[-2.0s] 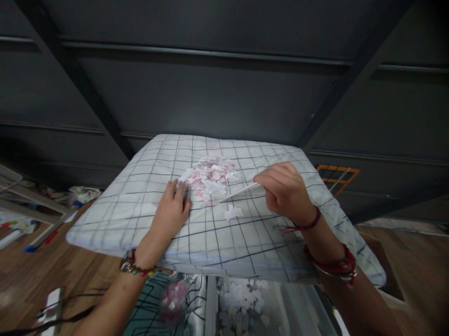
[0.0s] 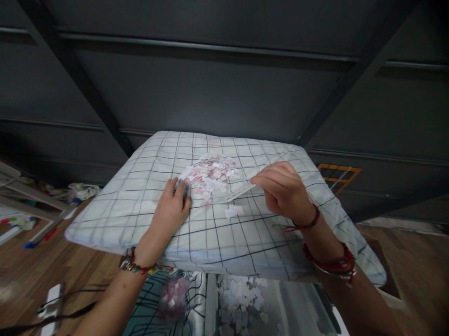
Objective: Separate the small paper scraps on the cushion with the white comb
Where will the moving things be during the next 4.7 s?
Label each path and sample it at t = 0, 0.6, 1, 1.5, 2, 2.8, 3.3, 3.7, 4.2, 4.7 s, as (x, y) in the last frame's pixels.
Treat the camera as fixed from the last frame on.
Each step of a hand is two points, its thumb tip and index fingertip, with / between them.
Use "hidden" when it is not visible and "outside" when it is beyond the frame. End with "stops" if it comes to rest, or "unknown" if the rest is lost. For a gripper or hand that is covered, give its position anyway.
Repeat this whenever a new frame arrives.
white plastic comb: (246, 190) (237, 187) (234, 188) (232, 191) (232, 186) (241, 190) (233, 192) (232, 191) (235, 192) (238, 190)

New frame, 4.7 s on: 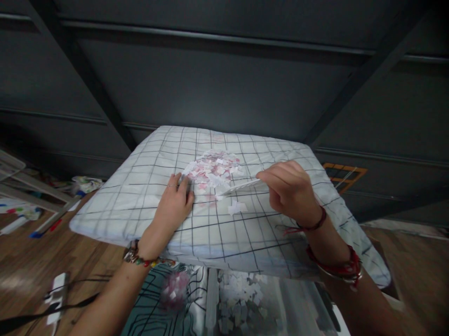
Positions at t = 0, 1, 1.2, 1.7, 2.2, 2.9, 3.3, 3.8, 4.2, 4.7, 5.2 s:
white plastic comb: (243, 187) (259, 187) (263, 180) (267, 181) (259, 173) (264, 188) (255, 175) (257, 173) (254, 175) (258, 177) (259, 178)
right hand: (271, 185)/(255, 184) (281, 181)/(270, 182) (286, 174)/(276, 175) (289, 173)/(279, 175) (284, 170)/(270, 169) (285, 177)/(275, 180) (278, 171)/(264, 172) (282, 170)/(268, 170) (277, 174)/(263, 173) (283, 176)/(268, 175) (286, 177)/(271, 176)

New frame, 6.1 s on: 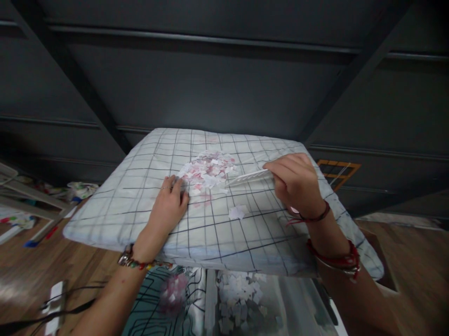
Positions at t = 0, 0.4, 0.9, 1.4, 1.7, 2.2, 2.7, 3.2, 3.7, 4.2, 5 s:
white plastic comb: (250, 176) (250, 174) (249, 183) (251, 183) (236, 179) (247, 175) (237, 182) (238, 177) (235, 182) stops
right hand: (275, 172)/(261, 171) (274, 172)/(260, 171) (275, 178)/(261, 178) (274, 177)/(261, 177) (263, 176)/(247, 175) (271, 174)/(257, 172) (263, 180)/(248, 177) stops

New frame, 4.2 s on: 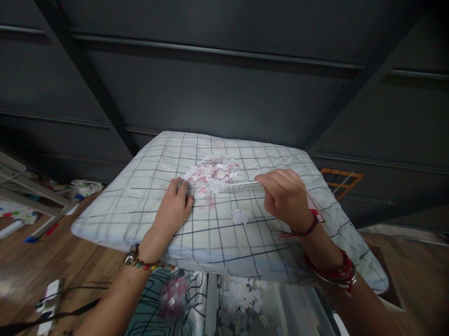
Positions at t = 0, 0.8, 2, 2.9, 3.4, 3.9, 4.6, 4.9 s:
white plastic comb: (243, 184) (241, 186) (245, 182) (248, 186) (261, 191) (271, 208) (242, 194) (224, 190)
left hand: (190, 195)/(188, 182) (190, 195)/(188, 182) (191, 195)/(189, 182) (191, 194)/(188, 181) (181, 193)/(176, 182) (181, 194)/(176, 183) (180, 194)/(176, 184) (182, 202)/(176, 189)
right hand: (267, 188)/(253, 185) (267, 188)/(253, 185) (274, 180)/(257, 179) (275, 183)/(260, 182) (288, 190)/(274, 186) (308, 209)/(289, 205) (272, 197)/(256, 195) (252, 191)/(238, 188)

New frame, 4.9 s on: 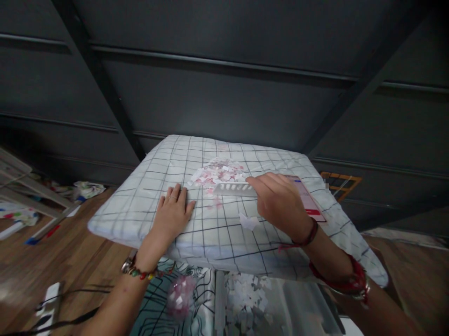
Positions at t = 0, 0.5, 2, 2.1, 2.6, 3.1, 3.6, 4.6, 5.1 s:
white plastic comb: (234, 189) (225, 190) (266, 217) (265, 215) (260, 211) (244, 189) (242, 184) (234, 189) (235, 193)
left hand: (192, 201)/(185, 189) (191, 202)/(185, 190) (189, 204)/(190, 198) (192, 204)/(191, 197) (195, 205)/(188, 193) stops
right hand: (261, 190)/(247, 187) (252, 192)/(239, 192) (298, 214)/(280, 213) (298, 212)/(280, 211) (289, 205)/(276, 207) (268, 185)/(253, 182) (266, 185)/(251, 179) (258, 187)/(243, 185) (261, 190)/(245, 187)

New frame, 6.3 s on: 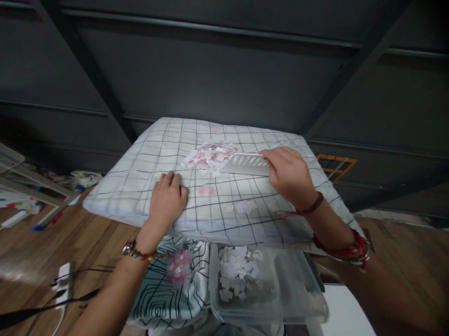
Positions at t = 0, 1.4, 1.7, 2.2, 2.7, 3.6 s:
white plastic comb: (246, 163) (233, 171) (232, 168) (232, 164) (236, 160) (258, 162)
right hand: (269, 161)/(257, 157) (257, 165)/(245, 165) (256, 164)/(242, 163) (256, 160)/(242, 158) (257, 155)/(243, 155) (281, 155)/(270, 157)

